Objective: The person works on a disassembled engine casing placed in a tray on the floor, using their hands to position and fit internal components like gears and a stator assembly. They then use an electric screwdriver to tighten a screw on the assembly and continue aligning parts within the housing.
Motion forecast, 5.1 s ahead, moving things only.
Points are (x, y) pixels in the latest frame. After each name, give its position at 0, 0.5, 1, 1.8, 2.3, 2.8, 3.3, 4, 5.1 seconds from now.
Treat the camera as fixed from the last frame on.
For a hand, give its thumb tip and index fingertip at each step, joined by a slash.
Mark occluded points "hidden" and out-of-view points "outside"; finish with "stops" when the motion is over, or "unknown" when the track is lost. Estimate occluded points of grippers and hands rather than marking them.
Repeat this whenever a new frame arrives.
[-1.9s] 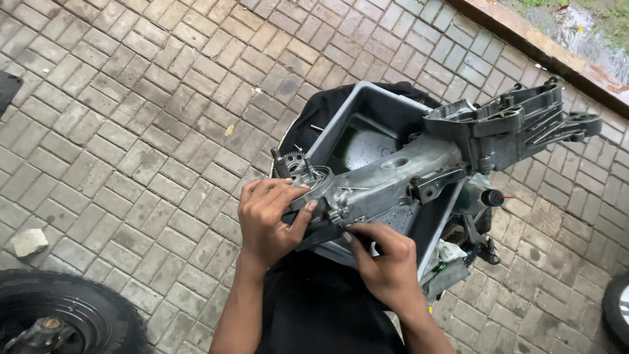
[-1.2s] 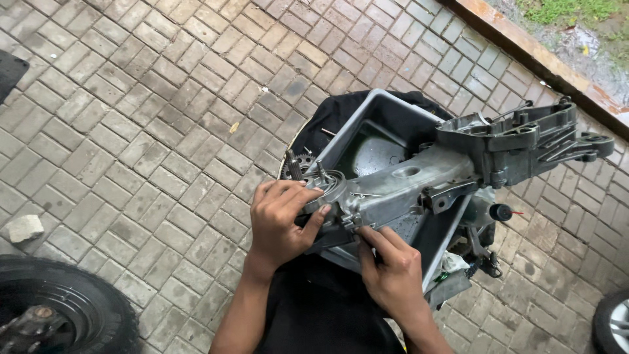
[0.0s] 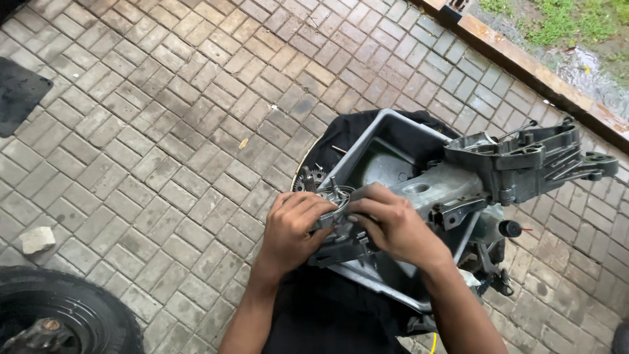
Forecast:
grey metal engine casing: (437, 188) (441, 189) (448, 189) (451, 188) (449, 188) (447, 190) (449, 191) (446, 186) (448, 185)
small dark piece of sandpaper: (349, 213) (358, 214) (363, 202) (359, 199) (362, 194) (353, 211) (359, 212) (373, 207) hidden
right hand: (350, 216)/(346, 214) (363, 219)/(353, 209) (368, 203)/(362, 203) (359, 202)/(358, 201) (366, 193)/(360, 191) (354, 213)/(353, 217) (360, 215)/(365, 217) (385, 232)/(366, 207) (340, 236)/(361, 176)

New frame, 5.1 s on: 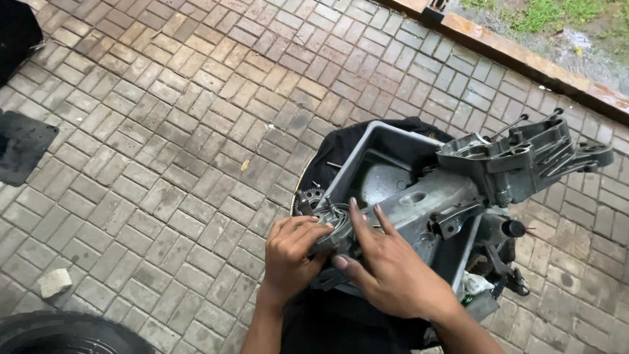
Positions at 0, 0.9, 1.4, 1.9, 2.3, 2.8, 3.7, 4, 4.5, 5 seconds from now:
grey metal engine casing: (438, 197) (437, 203) (433, 203) (433, 205) (435, 207) (433, 208) (431, 209) (429, 207) stops
small dark piece of sandpaper: hidden hidden (337, 213) (336, 221) (326, 213) (335, 241) (341, 218) (343, 233) (335, 235) (333, 231)
left hand: (327, 246)/(332, 231) (326, 245)/(326, 232) (318, 244)/(324, 232) (325, 241)/(325, 233) (322, 251)/(321, 223) (336, 252)/(329, 215) (335, 250)/(320, 208) stops
right hand: (335, 261)/(350, 198) (292, 276)/(327, 212) (291, 286)/(327, 221) (294, 299)/(328, 238) (323, 268)/(320, 218) (346, 259)/(356, 195) (353, 229)/(356, 201) (337, 247)/(333, 222) (333, 238)/(328, 228) (333, 240)/(331, 231)

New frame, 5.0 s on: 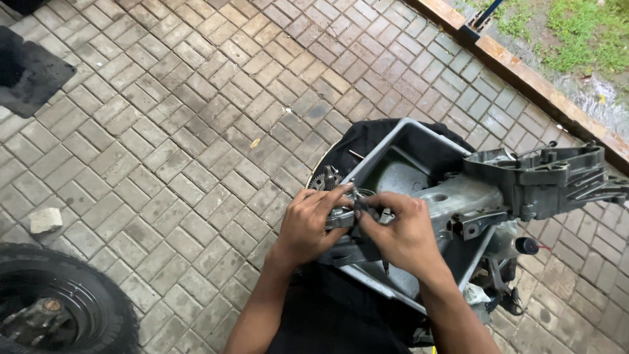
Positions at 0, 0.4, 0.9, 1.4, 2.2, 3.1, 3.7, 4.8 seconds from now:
small dark piece of sandpaper: (361, 208) (357, 201) (389, 190) (362, 219) (365, 233) (365, 232) (362, 221) (357, 229)
right hand: (359, 217)/(358, 208) (355, 204)/(352, 196) (389, 181)/(389, 170) (359, 212)/(363, 206) (360, 227)/(361, 223) (361, 221)/(359, 217) (361, 213)/(361, 208) (361, 224)/(364, 223)

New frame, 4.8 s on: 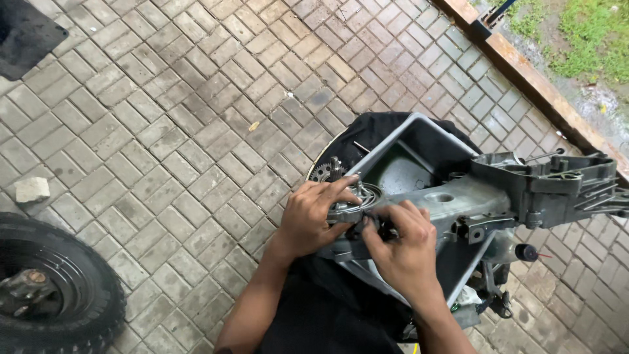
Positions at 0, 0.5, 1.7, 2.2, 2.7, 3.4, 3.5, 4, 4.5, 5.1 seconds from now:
grey metal engine casing: (464, 202) (459, 200) (480, 206) (476, 199) (476, 204) (472, 199) (471, 198) (463, 196) stops
small dark piece of sandpaper: (363, 226) (363, 225) (409, 203) (375, 211) (381, 223) (366, 222) (364, 220) (370, 218) (369, 219) (366, 213)
left hand: (360, 223)/(357, 177) (361, 219)/(356, 178) (365, 221)/(363, 183) (358, 220)/(359, 193) (355, 222)/(356, 196) stops
right hand: (367, 221)/(371, 220) (367, 215)/(370, 216) (401, 208)/(409, 204) (366, 224)/(373, 196) (380, 214)/(382, 205) (369, 222)/(367, 211) (370, 220)/(366, 210) (370, 222)/(367, 211) (368, 218)/(370, 213) (365, 213)/(366, 206)

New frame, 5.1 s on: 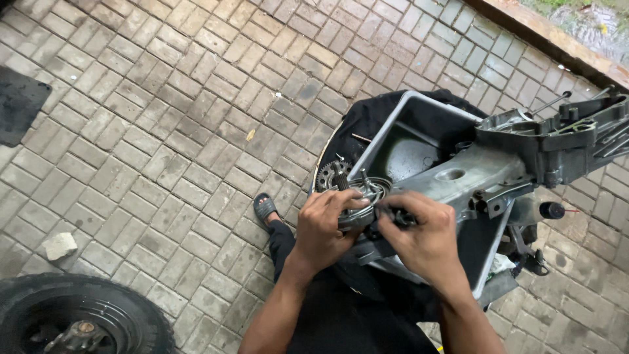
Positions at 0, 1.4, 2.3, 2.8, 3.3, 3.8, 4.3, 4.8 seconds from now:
grey metal engine casing: (475, 177) (483, 180) (485, 182) (488, 183) (486, 182) (483, 183) (486, 183) (489, 186)
small dark piece of sandpaper: (379, 213) (381, 222) (381, 225) (379, 217) (378, 229) (368, 225) (370, 241) (375, 230)
right hand: (378, 213)/(378, 207) (384, 221)/(383, 213) (385, 221)/(381, 220) (383, 208)/(377, 209) (383, 224)/(377, 224) (369, 205)/(375, 211) (374, 224)/(383, 233) (377, 217)/(386, 226)

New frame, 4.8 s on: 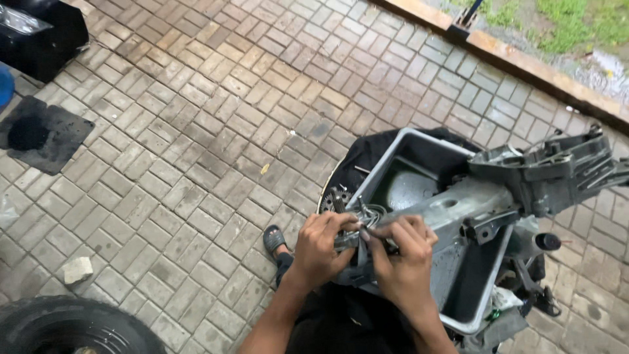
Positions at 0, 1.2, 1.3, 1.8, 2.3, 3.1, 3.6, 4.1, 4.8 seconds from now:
grey metal engine casing: (468, 205) (458, 204) (458, 204) (454, 208) (454, 206) (452, 206) (455, 205) (466, 203) (487, 209)
small dark piece of sandpaper: (363, 246) (349, 250) (343, 247) (354, 241) (355, 244) (360, 286) (367, 260) (388, 247) (381, 239)
left hand: (354, 243)/(355, 218) (344, 244)/(348, 215) (342, 243)/(348, 216) (348, 240)/(349, 225) (345, 243)/(349, 217) (353, 241)/(347, 216) (340, 256)/(339, 238) (327, 257)/(323, 255) (344, 255)/(351, 248)
right hand: (365, 234)/(373, 242) (352, 241)/(356, 247) (348, 230)/(357, 249) (350, 241)/(349, 253) (355, 245)/(351, 258) (367, 276)/(373, 288) (367, 260)/(373, 256) (400, 253)/(398, 250) (385, 234)/(382, 232)

